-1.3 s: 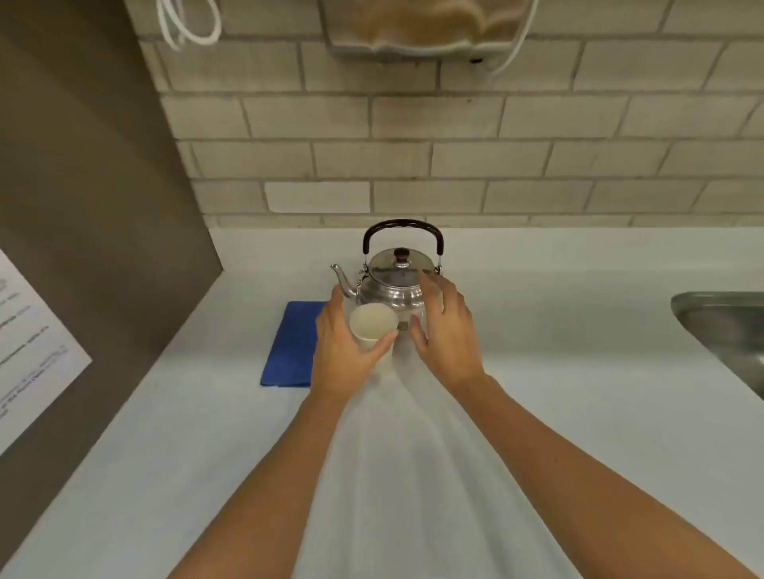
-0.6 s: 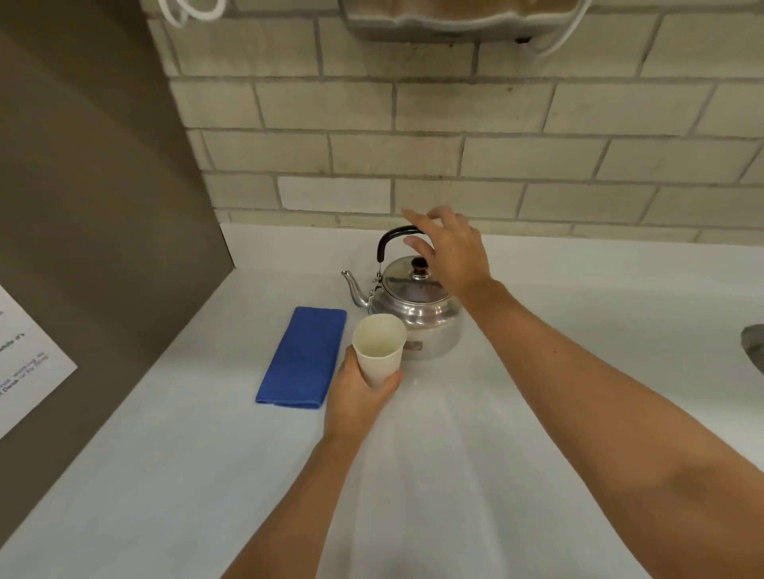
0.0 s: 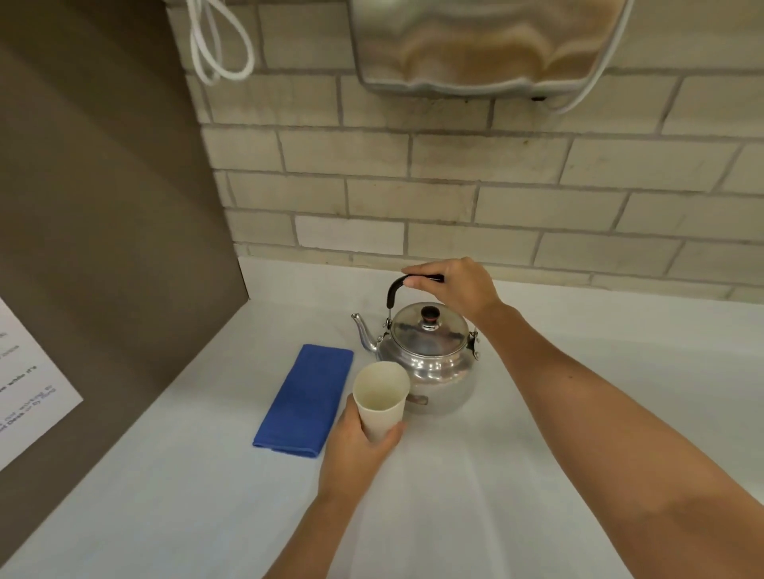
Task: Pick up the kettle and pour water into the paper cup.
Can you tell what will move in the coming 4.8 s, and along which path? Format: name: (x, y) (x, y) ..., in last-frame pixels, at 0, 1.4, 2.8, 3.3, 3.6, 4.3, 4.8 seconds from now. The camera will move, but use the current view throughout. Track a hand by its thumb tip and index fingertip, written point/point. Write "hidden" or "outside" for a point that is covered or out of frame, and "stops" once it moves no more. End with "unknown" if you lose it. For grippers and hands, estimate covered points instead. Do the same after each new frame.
silver kettle with black handle: (429, 352) (517, 391) (529, 381) (521, 379) (521, 378) (512, 373) (508, 371)
right hand: (404, 282)/(404, 272) (399, 321)/(407, 305) (401, 321)/(410, 304) (392, 322)/(401, 304) (392, 322)/(403, 304) (385, 318)/(394, 300) (379, 317)/(389, 298)

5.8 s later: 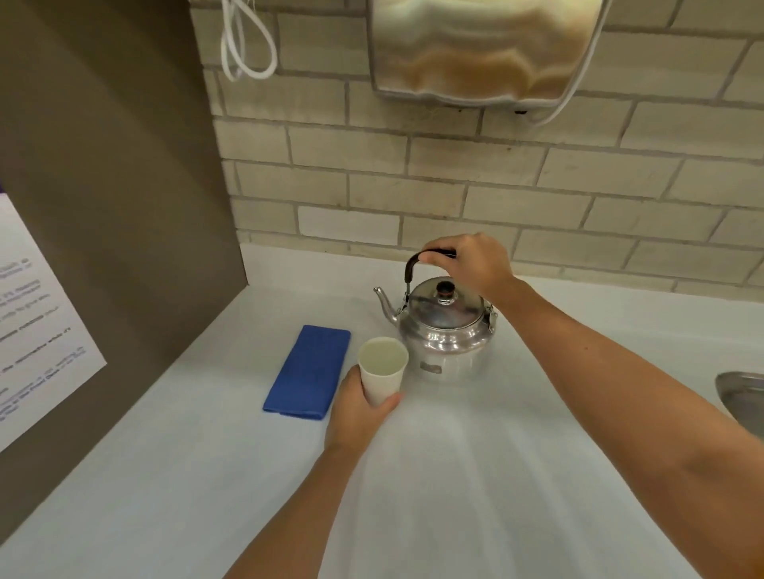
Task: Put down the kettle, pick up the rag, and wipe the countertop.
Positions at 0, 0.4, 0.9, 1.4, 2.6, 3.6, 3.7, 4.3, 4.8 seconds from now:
silver kettle with black handle: (445, 327) (422, 326) stops
folded blue rag: (308, 370) (308, 370) (308, 370) (315, 369) (259, 524) (504, 421) (513, 413) (530, 455) (473, 494)
left hand: (402, 395)/(374, 366) (404, 395)/(374, 366) (402, 409)/(368, 361) (316, 348)/(323, 331) (283, 492)/(264, 452) (528, 397)/(511, 369) (542, 392)/(527, 364) (552, 427)/(538, 395) (510, 463)/(485, 422)
right hand: (420, 253)/(421, 251) (404, 256)/(407, 255) (422, 264)/(424, 238) (451, 440)/(456, 413) (540, 453)/(533, 425) (594, 443)/(570, 424) (607, 441)/(582, 422) (604, 440)/(582, 417) (548, 450)/(536, 422)

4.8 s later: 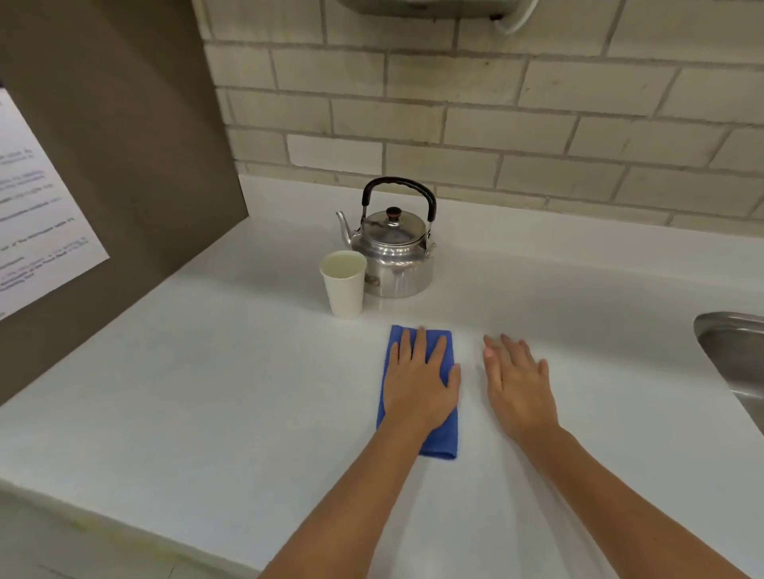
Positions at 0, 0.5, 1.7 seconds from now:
folded blue rag: (419, 390) (316, 384) (280, 297)
left hand: (451, 362)/(437, 330) (336, 352)/(324, 323) (300, 276)/(305, 258)
right hand: (490, 354)/(488, 334) (425, 348)/(423, 331) (420, 299)/(428, 295)

